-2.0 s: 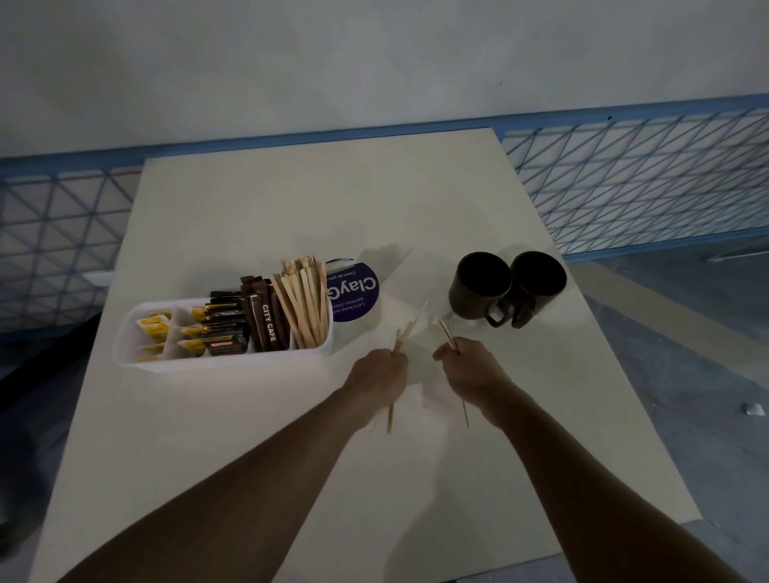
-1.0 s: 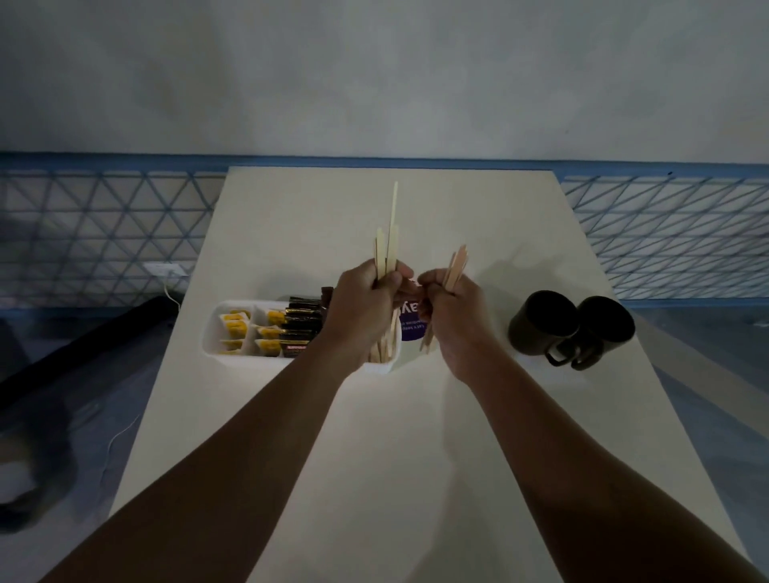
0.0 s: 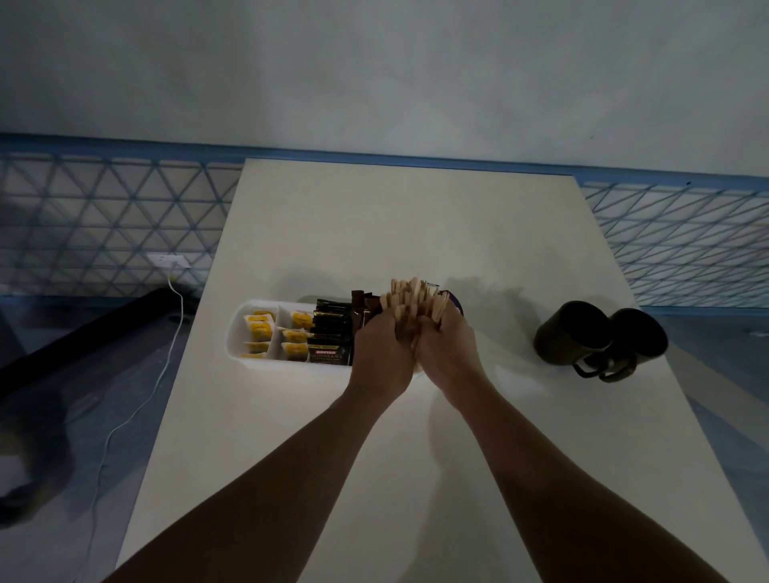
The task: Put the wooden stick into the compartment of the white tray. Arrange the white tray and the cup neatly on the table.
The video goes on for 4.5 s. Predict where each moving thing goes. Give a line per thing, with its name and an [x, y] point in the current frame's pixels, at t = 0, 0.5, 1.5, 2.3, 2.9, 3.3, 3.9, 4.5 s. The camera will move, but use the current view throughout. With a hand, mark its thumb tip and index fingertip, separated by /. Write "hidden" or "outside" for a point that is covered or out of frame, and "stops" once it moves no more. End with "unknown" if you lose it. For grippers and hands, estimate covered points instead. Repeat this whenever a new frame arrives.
left hand: [410, 321]/[415, 323] [400, 323]/[402, 330] [414, 325]/[393, 303] [413, 313]/[403, 285] [398, 307]/[385, 272] [341, 286]/[338, 277] [284, 356]/[226, 292] [276, 359]/[255, 329]
right hand: [430, 330]/[411, 319] [436, 324]/[425, 325] [425, 304]/[436, 268] [430, 328]/[412, 291] [429, 327]/[432, 278] [412, 345]/[422, 309] [386, 380]/[424, 321] [378, 372]/[407, 332]

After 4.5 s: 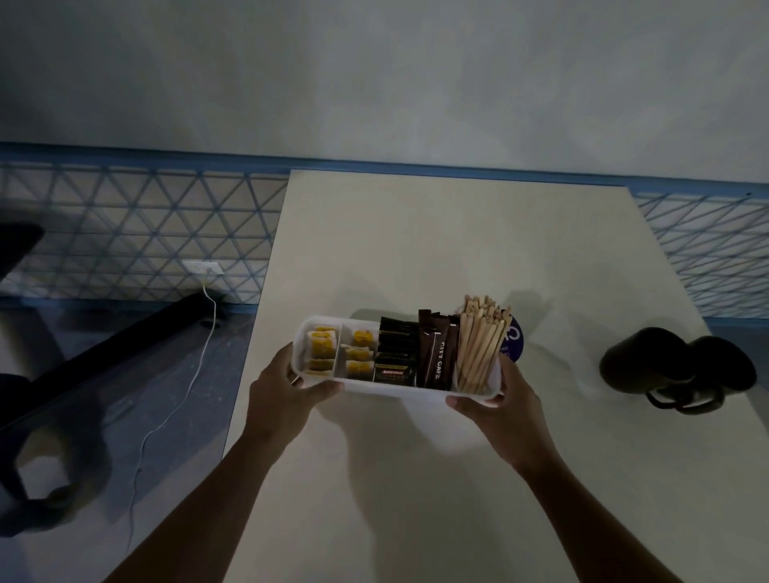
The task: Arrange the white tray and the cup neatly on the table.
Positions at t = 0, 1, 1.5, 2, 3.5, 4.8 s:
white compartment tray: [396, 363] [384, 199] [379, 188] stops
black mug: [645, 362] [645, 362] [645, 362] [645, 362] [645, 362] [577, 307]
black mug: [716, 369] [716, 369] [716, 369] [716, 369] [716, 369] [659, 325]
left hand: [342, 385]/[318, 353] [348, 213]/[322, 199] [349, 193]/[327, 183] [350, 189]/[319, 183] [657, 382]/[650, 378] [599, 324]/[606, 344]
right hand: [448, 402]/[474, 358] [424, 215]/[447, 190] [413, 199]/[437, 175] [417, 201]/[444, 178] [744, 392]/[752, 390] [672, 348]/[646, 361]

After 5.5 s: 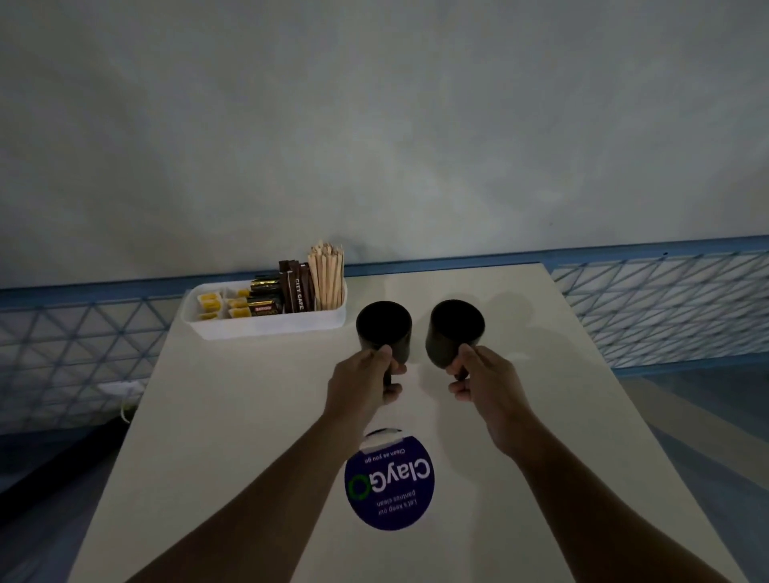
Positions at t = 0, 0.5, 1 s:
black mug: [383, 331] [377, 288] [375, 286]
black mug: [454, 332] [429, 285] [427, 286]
left hand: [386, 347]/[397, 368] [379, 300]/[388, 315] [378, 299]/[386, 313]
right hand: [463, 349]/[451, 371] [437, 298]/[428, 313] [434, 298]/[425, 312]

